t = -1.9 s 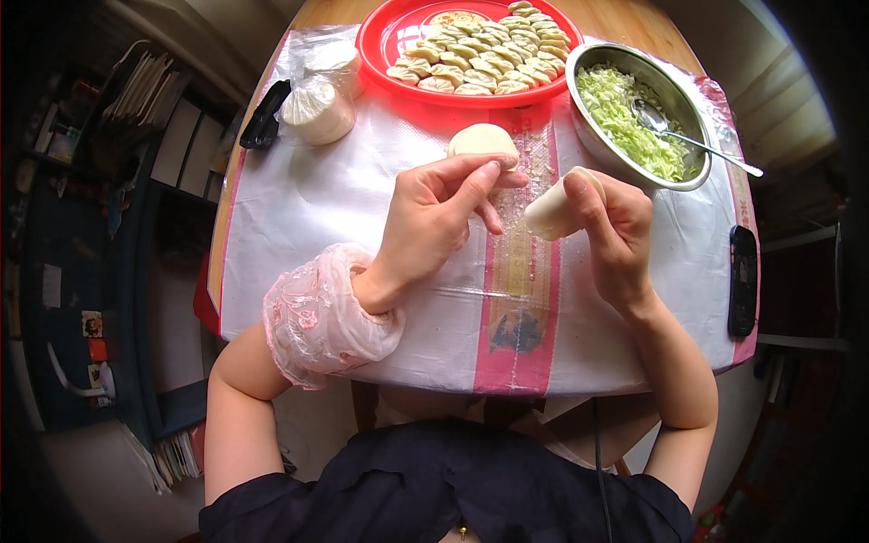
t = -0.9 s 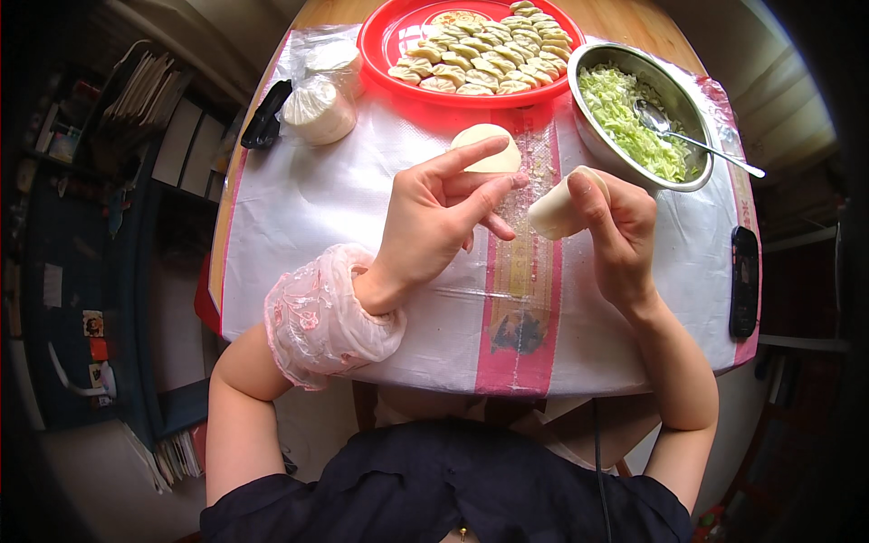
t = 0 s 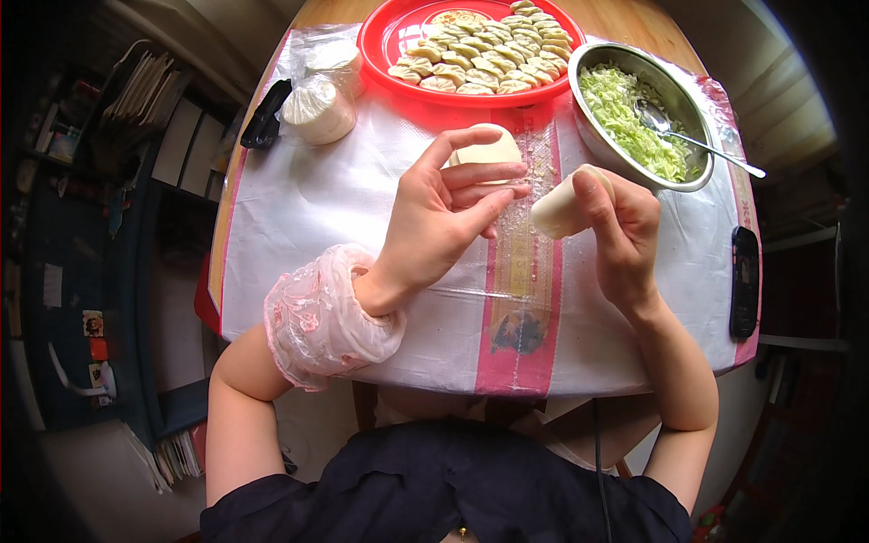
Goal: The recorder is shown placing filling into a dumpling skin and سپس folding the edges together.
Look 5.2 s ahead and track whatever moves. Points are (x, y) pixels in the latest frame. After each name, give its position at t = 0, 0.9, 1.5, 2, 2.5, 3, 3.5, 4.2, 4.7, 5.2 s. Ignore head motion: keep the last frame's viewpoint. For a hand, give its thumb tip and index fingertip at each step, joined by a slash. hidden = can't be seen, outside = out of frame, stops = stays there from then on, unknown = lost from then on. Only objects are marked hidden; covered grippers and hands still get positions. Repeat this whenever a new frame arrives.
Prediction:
round dumpling wrapper: (562, 205) (550, 207) (531, 187) (530, 191) (528, 196) (529, 199) (523, 213) (525, 222) (518, 223) (511, 226)
left hand: (510, 195)/(499, 138) (510, 187)/(541, 202) (510, 182)/(521, 166) (520, 201)/(527, 178) (522, 205)/(526, 181) (519, 196)/(526, 183) (526, 225)/(535, 200) (524, 228)/(540, 213) stops
right hand: (577, 177)/(555, 211) (566, 197)/(540, 207) (547, 185)/(538, 190) (544, 185)/(549, 189) (534, 197)/(538, 199) (546, 182)/(543, 185) (540, 192)/(540, 192) (542, 203)/(546, 187) (749, 132)/(745, 116) (754, 165)/(757, 159)

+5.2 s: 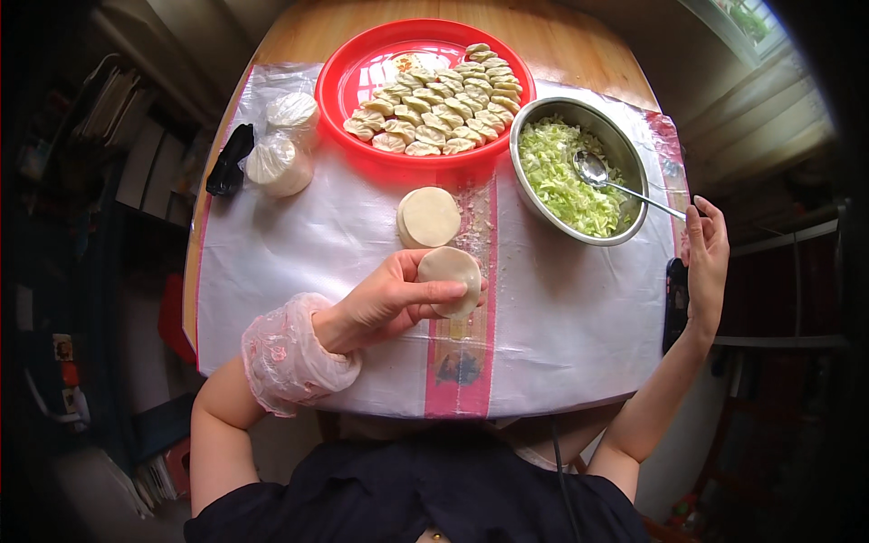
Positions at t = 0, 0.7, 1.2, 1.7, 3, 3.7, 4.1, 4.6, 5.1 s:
round dumpling wrapper: (449, 281) (465, 282) (468, 275) (465, 277) (465, 265) (461, 260) (462, 260) (458, 255) (455, 252)
metal spoon: (631, 193) (614, 147) (616, 167) (625, 179) (544, 255) (534, 260) (541, 254) stops
left hand: (456, 287)/(474, 266) (461, 272)/(488, 269) (457, 263)/(486, 264) (453, 259)/(484, 262) (435, 236)/(475, 243) (436, 234)/(478, 240) (438, 233)/(477, 239) stops
right hand: (691, 208)/(697, 198) (633, 158)/(628, 153) (639, 179)/(630, 184) (663, 173)/(644, 179) (587, 274)/(578, 270) (570, 317)/(570, 294) (573, 319)/(574, 292) (575, 310)/(574, 284) (585, 300)/(581, 277)

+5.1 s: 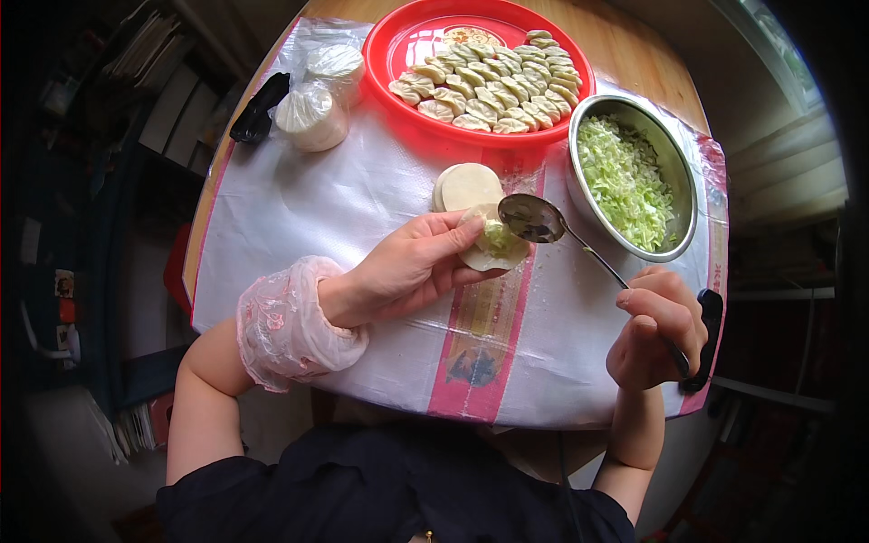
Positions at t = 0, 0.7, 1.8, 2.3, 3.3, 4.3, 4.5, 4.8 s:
round dumpling wrapper: (494, 239) (495, 244) (497, 245) (497, 249) (496, 252) stops
metal spoon: (593, 254) (595, 254) (669, 180) (689, 197) (590, 253) (673, 206) stops
left hand: (478, 214)/(517, 223) (481, 220)/(516, 226) (480, 246)/(511, 228) (487, 234)/(516, 235) (477, 229)/(512, 234) (487, 238)/(515, 239) stops
right hand: (637, 316)/(634, 290) (645, 324)/(638, 299) (702, 201)/(685, 192) (740, 216)/(714, 209) (647, 321)/(634, 296) (735, 209)/(719, 217) (727, 209)/(716, 220) (591, 258)/(604, 250)

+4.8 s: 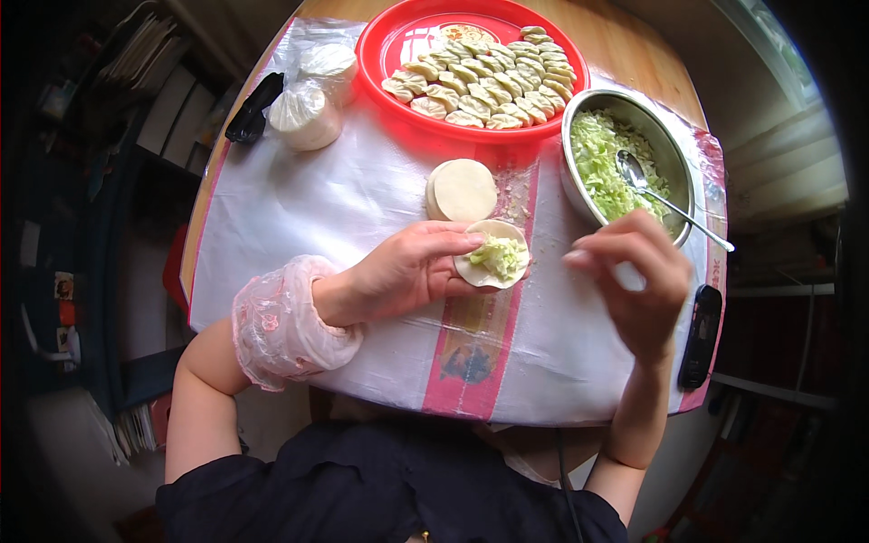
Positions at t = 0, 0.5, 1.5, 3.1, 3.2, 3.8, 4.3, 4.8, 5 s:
left hand: (480, 234)/(510, 239) (488, 242)/(518, 254) (492, 252)/(521, 252) (487, 253)/(518, 250) (488, 253)/(519, 251) (488, 248)/(516, 248) (488, 250)/(518, 248) stops
right hand: (586, 254)/(600, 246) (512, 284)/(528, 278) (516, 274)/(516, 253) (494, 307)/(490, 288) (488, 313)/(483, 289) (517, 293)/(521, 262) (514, 274)/(513, 259) stops

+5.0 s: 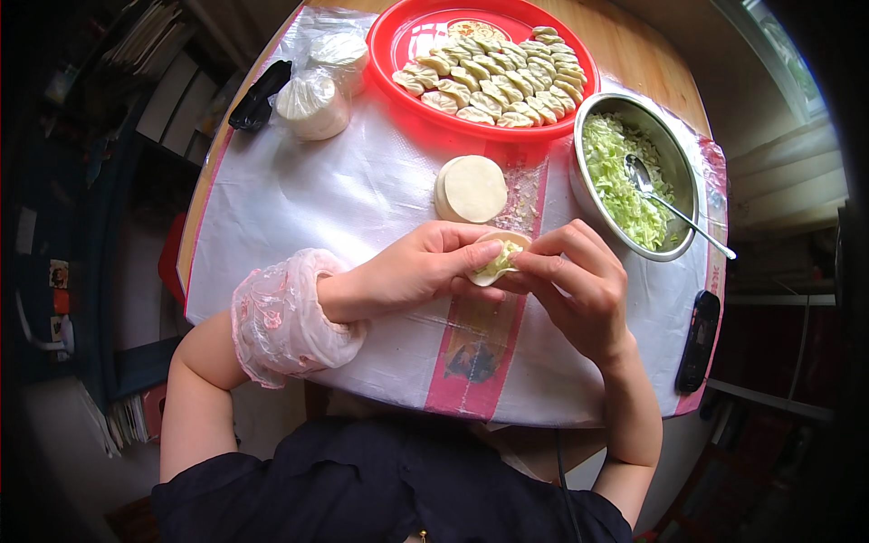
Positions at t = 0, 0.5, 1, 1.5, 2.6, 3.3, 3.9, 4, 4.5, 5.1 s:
round dumpling wrapper: (498, 257) (497, 245) (495, 254) (495, 241) (495, 244) (495, 251) (496, 247) (497, 247) (493, 244) (509, 232)
left hand: (501, 246)/(530, 249) (494, 235)/(519, 233) (496, 240)/(521, 242) (492, 229)/(515, 230) (493, 233)/(516, 233) (499, 238)/(523, 236) (498, 256)/(521, 239) (497, 255)/(521, 234) (498, 252)/(501, 237) (493, 240)/(509, 211)
right hand: (520, 277)/(525, 261) (521, 268)/(530, 242) (515, 271)/(521, 251) (522, 266)/(529, 242) (511, 268)/(521, 249) (516, 260)/(524, 251) (515, 253)/(527, 226) (512, 253)/(521, 223) (516, 255)/(514, 236) (534, 240)/(532, 224)

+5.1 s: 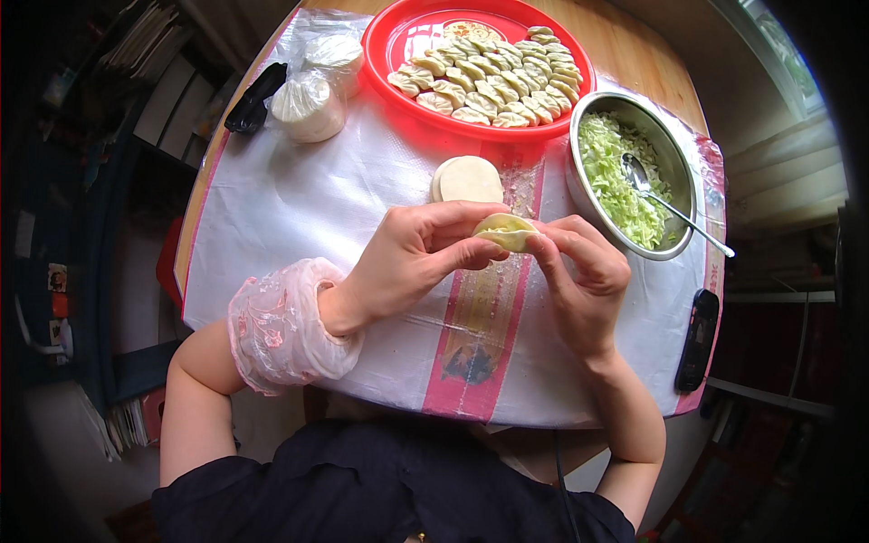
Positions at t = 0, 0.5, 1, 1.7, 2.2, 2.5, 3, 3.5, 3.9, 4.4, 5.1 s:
round dumpling wrapper: (505, 233) (504, 235) (503, 240) (501, 250) (499, 253) (499, 253) (488, 257) (486, 256) (488, 254) (488, 248) (496, 255)
left hand: (489, 242)/(505, 213) (477, 232)/(500, 215) (479, 234)/(496, 224) (485, 248)/(500, 228) (486, 247)/(500, 235) (484, 251)/(503, 233) (492, 275)/(513, 238) (489, 275)/(511, 238) (491, 270)/(509, 237) (490, 263)/(508, 225) (489, 249)/(505, 237)
right hand: (530, 241)/(528, 225) (525, 243)/(522, 228) (523, 246)/(524, 229) (516, 255)/(520, 238) (513, 263)/(516, 245) (513, 259)/(519, 244) (516, 261)/(516, 238) (521, 264)/(509, 246) (521, 259)/(513, 243) (513, 257)/(520, 241) (512, 258)/(519, 245)

